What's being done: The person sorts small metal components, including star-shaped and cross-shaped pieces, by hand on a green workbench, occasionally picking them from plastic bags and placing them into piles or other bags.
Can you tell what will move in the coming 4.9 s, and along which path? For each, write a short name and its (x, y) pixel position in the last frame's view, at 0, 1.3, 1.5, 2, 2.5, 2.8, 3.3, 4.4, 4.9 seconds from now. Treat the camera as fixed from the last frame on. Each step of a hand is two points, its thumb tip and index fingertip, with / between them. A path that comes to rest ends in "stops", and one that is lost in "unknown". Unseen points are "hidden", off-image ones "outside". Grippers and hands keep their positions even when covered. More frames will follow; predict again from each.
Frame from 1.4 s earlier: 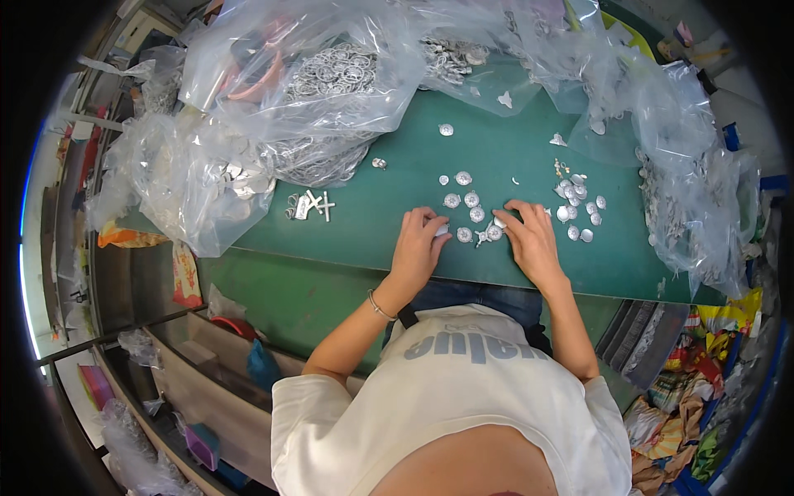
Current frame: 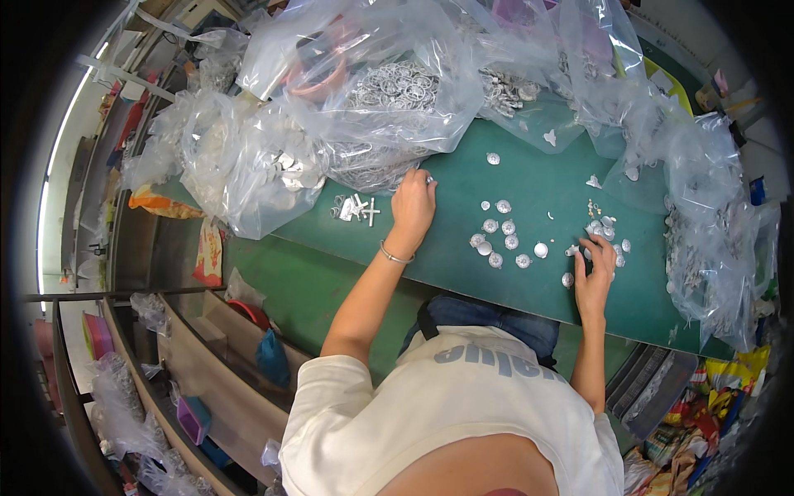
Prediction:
star-shaped metal piece: (593, 182) (593, 182) (593, 182) (593, 182) (593, 182) (593, 182) (599, 177) (572, 172) (554, 227)
small round metal charm: (429, 180) (425, 180) (421, 185) (411, 199) (393, 206) (410, 202) (443, 207) hidden hidden
pile of silver medallions: (604, 236) (604, 236) (604, 236) (604, 236) (586, 240) (594, 252) stops
left hand: (432, 186)/(426, 175) (414, 201)/(415, 188) (427, 187)/(431, 177) (405, 196)/(411, 191) (387, 205)/(390, 199) (404, 201)/(408, 193) (438, 211)/(441, 199) (381, 212)/(384, 207) (329, 204)/(326, 202)
right hand: (579, 256)/(583, 242) (612, 263)/(612, 255) (615, 267)/(615, 258) (618, 257)/(619, 248) (585, 254)/(589, 231) (592, 194)/(594, 178) (601, 180)/(597, 184) (572, 175)/(569, 170) (557, 213)/(549, 214)

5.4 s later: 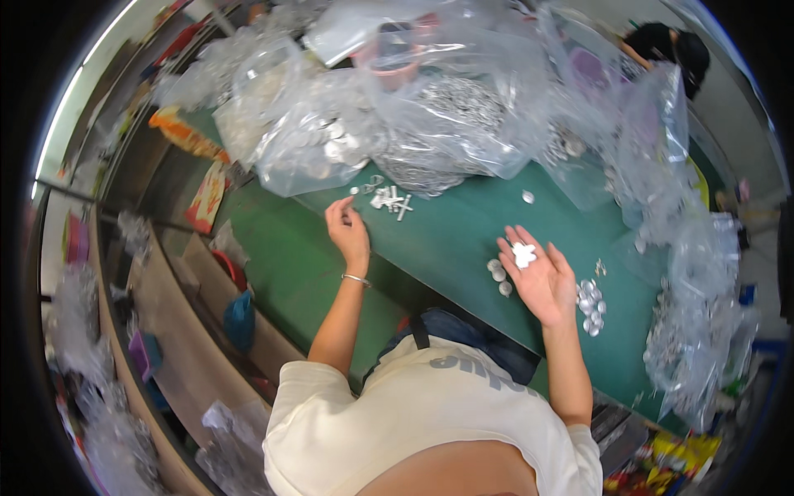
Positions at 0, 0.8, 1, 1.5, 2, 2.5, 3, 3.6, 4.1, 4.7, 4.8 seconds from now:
star-shaped metal piece: (524, 254) (534, 265) (555, 232) (570, 224) (607, 117) hidden hidden hidden hidden hidden hidden
pile of silver medallions: (592, 306) (592, 306) (592, 306) (592, 306) (592, 306) (592, 306) (583, 297) (575, 312) stops
cluster of silver medallions: (500, 275) (500, 275) (500, 275) (500, 275) (500, 275) (500, 275) (500, 275) (520, 278) (512, 277) stops
left hand: (351, 208)/(352, 197) (361, 213)/(360, 203) (360, 212)/(360, 204) (358, 214)/(359, 205) (357, 214)/(358, 207) (354, 212)/(354, 202) (515, 226)/(522, 203) (531, 296)/(550, 282) (558, 291)/(570, 285) (557, 290)/(567, 288) (557, 300)/(567, 297)
right hand: (549, 245)/(518, 229) (536, 245)/(524, 241) (563, 230)/(555, 211) (584, 219)/(565, 200) (601, 115)/(602, 100) (606, 148)/(603, 129) (573, 315)/(591, 290) (582, 327)/(590, 310) (591, 321)/(597, 313) (560, 317)/(571, 312) (566, 321)/(575, 319)

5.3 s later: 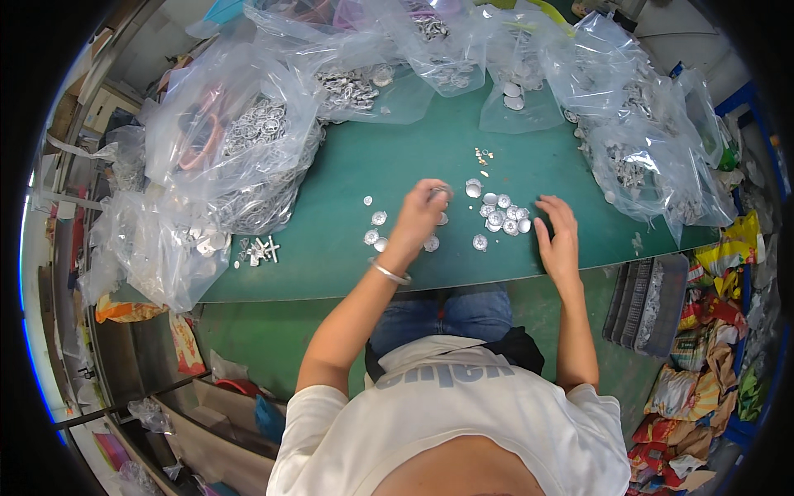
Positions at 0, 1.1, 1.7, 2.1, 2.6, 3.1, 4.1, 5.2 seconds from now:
small irregular metal charm: (440, 192) (297, 308) hidden hidden hidden hidden (220, 325) hidden
tiny silver disc: (367, 200) (367, 200) (367, 200) (367, 200) (381, 187) (262, 255) hidden hidden
left hand: (445, 197)/(448, 191) (291, 298)/(294, 282) (318, 266)/(322, 256) (321, 264)/(322, 253) (325, 257)/(326, 245) (341, 254)/(340, 242) (221, 324)/(221, 306) (134, 228)/(123, 219)
right hand: (536, 223)/(537, 206) (446, 166)/(448, 158) outside outside (382, 195)/(391, 184) (269, 252)/(268, 247) (352, 285)/(347, 286) (351, 298)/(341, 295)

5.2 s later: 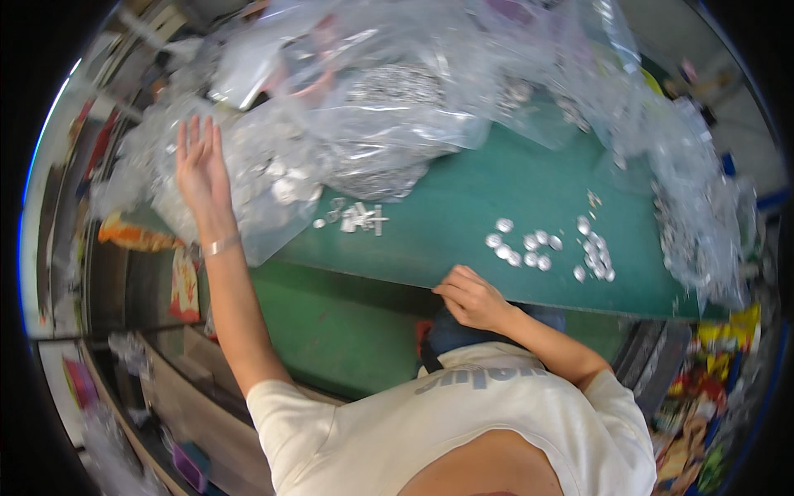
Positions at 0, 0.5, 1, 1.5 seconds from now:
pile of silver medallions: (597, 254) (592, 252) (566, 257) (566, 257)
cluster of silver medallions: (519, 247) (526, 250) (565, 256) (564, 258)
left hand: (200, 141)/(184, 126) (488, 260)/(501, 229) (540, 252)/(557, 225) (538, 263)/(550, 238)
right hand: (446, 295)/(439, 290) (592, 271)/(601, 255) (577, 247)/(580, 223) (581, 270)/(585, 253)

